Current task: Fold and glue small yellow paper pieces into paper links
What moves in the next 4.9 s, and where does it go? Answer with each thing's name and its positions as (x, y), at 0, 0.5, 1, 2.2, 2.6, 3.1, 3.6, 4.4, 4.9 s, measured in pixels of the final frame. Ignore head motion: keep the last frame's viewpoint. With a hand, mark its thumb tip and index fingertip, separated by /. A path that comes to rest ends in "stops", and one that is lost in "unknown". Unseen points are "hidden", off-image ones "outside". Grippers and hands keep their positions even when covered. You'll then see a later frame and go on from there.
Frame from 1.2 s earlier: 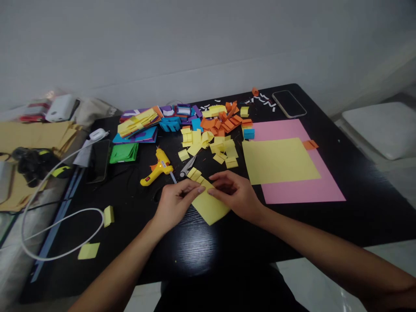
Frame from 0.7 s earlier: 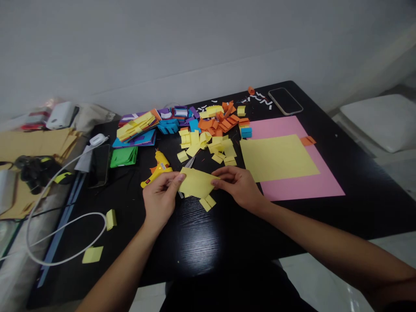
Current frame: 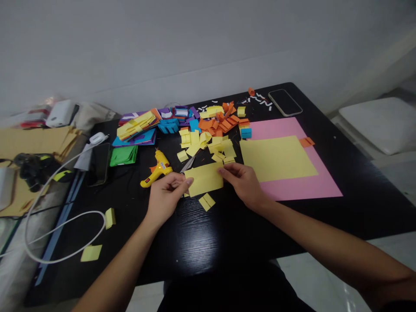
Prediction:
yellow paper piece: (203, 179) (203, 178) (196, 201) (195, 208) (199, 208) (207, 209) (208, 216) (203, 213) (201, 199)
left hand: (191, 179)/(189, 183) (188, 177)/(187, 181) (191, 185)/(193, 183) (199, 188)/(196, 193) (200, 187)/(198, 192) (193, 191)/(192, 194) (204, 196)/(204, 201) (200, 193)/(199, 197) (190, 183)/(193, 175)
right hand: (215, 171)/(217, 172) (214, 172)/(216, 175) (207, 189)/(210, 194) (210, 193)/(213, 194) (207, 192)/(210, 193) (210, 193)/(212, 195) (206, 198)/(208, 199) (205, 194)/(209, 196) (209, 183)/(211, 184)

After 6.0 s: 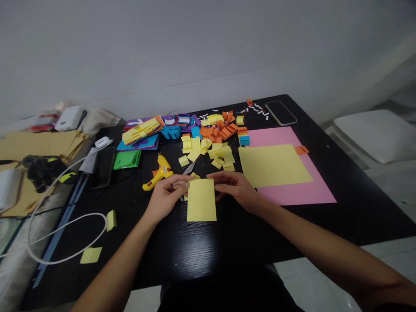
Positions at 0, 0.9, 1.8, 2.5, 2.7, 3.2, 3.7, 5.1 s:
yellow paper piece: (202, 200) (200, 201) (206, 200) (205, 184) (206, 181) (209, 184) stops
left hand: (191, 184)/(194, 181) (192, 184)/(195, 181) (193, 185)/(197, 180) (192, 180)/(195, 178) (193, 180)/(196, 178) (195, 182)/(196, 179) (192, 178)/(193, 178) (198, 189)/(198, 185)
right hand: (213, 188)/(207, 177) (213, 186)/(207, 178) (212, 181)/(209, 177) (213, 180)/(210, 175) (215, 177)/(210, 175) (218, 182)/(211, 171) (214, 201)/(208, 166) (211, 184)/(222, 182)

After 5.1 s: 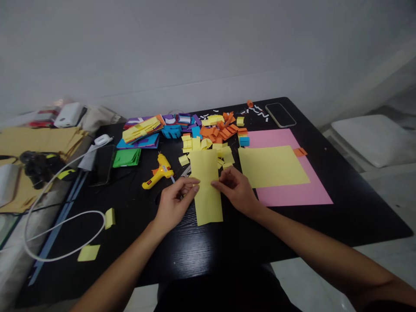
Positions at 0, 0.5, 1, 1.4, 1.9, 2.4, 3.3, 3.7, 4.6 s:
yellow paper piece: (207, 185) (205, 185) (195, 204) (210, 216) (205, 214) (213, 207) (206, 202) (200, 219) (208, 222)
left hand: (198, 188)/(198, 185) (200, 191)/(201, 185) (186, 184)/(185, 186) (207, 197)/(205, 201) (204, 193)/(201, 198) (196, 186)/(193, 191) (204, 192)/(196, 187) (204, 198)/(201, 189) (207, 203)/(204, 210)
right hand: (211, 184)/(221, 182) (209, 190)/(210, 183) (215, 181)/(211, 180) (207, 197)/(209, 199) (209, 193)/(210, 195) (213, 186)/(215, 189) (212, 184)/(214, 185) (211, 197)/(206, 189) (207, 206)/(209, 206)

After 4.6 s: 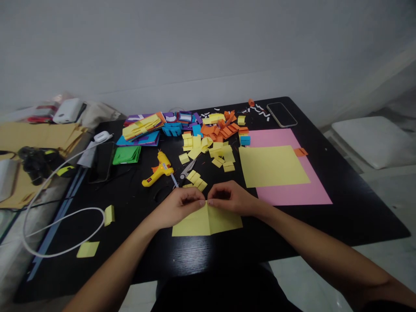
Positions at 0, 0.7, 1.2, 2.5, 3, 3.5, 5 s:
yellow paper piece: (207, 220) (208, 219) (207, 215) (187, 184) (181, 179) (195, 188) (204, 192)
yellow paper half sheet: hidden hidden hidden (219, 191) (219, 187) (220, 182) (213, 177)
left hand: (207, 201)/(204, 208) (206, 199)/(204, 205) (203, 194)/(199, 201) (179, 171)/(176, 177) (172, 168)/(169, 174) (186, 176)/(185, 178) (195, 188)/(198, 187)
right hand: (207, 204)/(209, 204) (207, 202)/(209, 203) (206, 195)/(209, 199) (213, 178)/(219, 184) (216, 173)/(221, 180) (218, 174)/(217, 168) (215, 191)/(205, 187)

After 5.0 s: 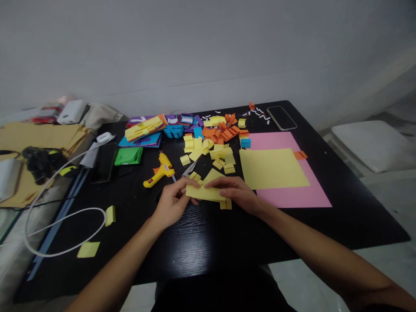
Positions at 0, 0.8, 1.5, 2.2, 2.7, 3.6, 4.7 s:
left hand: (196, 190)/(199, 188) (206, 199)/(203, 187) (200, 189)/(199, 190) (204, 195)/(209, 190) (202, 192)/(205, 189) stops
right hand: (216, 192)/(206, 188) (208, 201)/(207, 189) (209, 190)/(210, 188) (209, 191)/(209, 188) (210, 190)/(209, 186) (211, 188)/(213, 182) (209, 193)/(211, 189)

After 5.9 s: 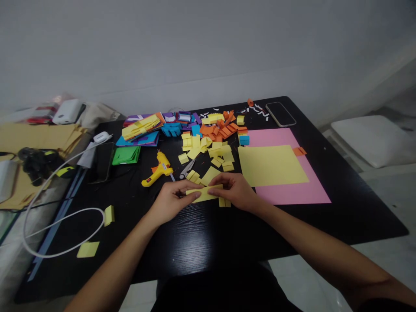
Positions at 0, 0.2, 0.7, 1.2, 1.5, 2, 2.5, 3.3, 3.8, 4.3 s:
yellow paper piece: (203, 194) (204, 194) (207, 193) (208, 198) (208, 199) (201, 185) (201, 188) (207, 191) (209, 205) (207, 196)
left hand: (201, 193)/(203, 189) (199, 192)/(201, 189) (198, 192)/(200, 187) (202, 196)/(206, 192) (202, 196)/(205, 192) (190, 185)/(191, 179) (191, 186)/(193, 181) (196, 189)/(193, 184) (203, 191)/(200, 183) (206, 197)/(203, 196)
right hand: (207, 193)/(209, 187) (207, 193)/(208, 187) (208, 193)/(209, 187) (205, 198)/(208, 194) (205, 199)/(208, 194) (211, 186)/(212, 180) (210, 190)/(210, 183) (209, 192)/(210, 186) (204, 203)/(209, 199) (206, 196)/(207, 192)

